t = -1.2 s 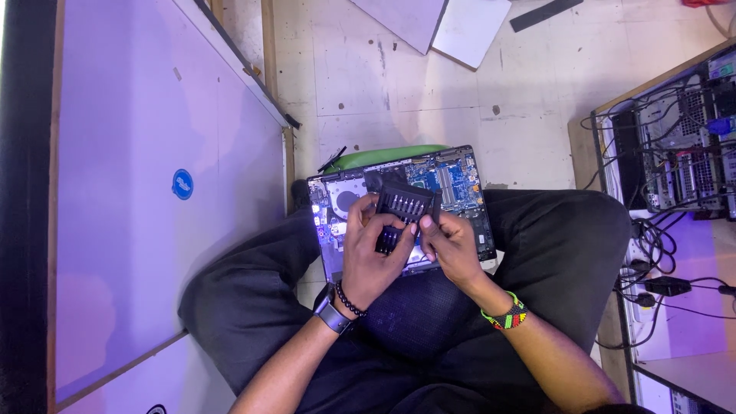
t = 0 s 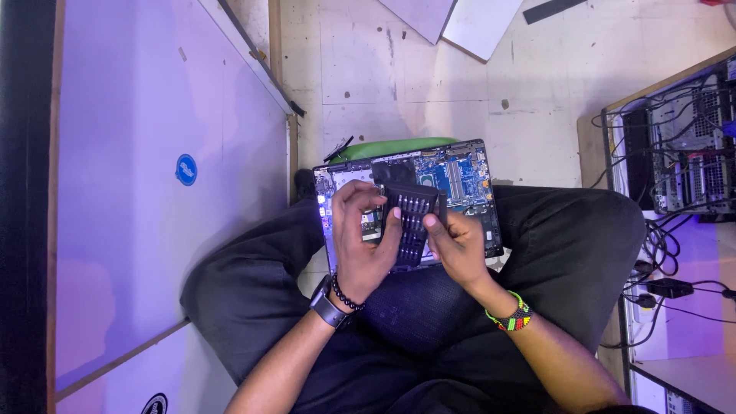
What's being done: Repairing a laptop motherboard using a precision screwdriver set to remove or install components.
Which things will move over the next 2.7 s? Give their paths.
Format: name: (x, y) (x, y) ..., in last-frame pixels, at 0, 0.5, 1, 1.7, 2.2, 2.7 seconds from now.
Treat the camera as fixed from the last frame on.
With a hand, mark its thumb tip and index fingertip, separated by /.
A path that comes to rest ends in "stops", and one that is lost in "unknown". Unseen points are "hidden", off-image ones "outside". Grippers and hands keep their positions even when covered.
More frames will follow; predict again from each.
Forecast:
left hand: (395, 209)/(383, 199) (411, 219)/(408, 212) (404, 220)/(398, 212) (405, 226)/(408, 210) (400, 222)/(406, 212) (409, 214)/(405, 208)
right hand: (425, 214)/(433, 248) (417, 218)/(424, 251) (416, 229)/(415, 213) (414, 224)/(415, 210) (415, 224)/(421, 208) (413, 222)/(415, 220)

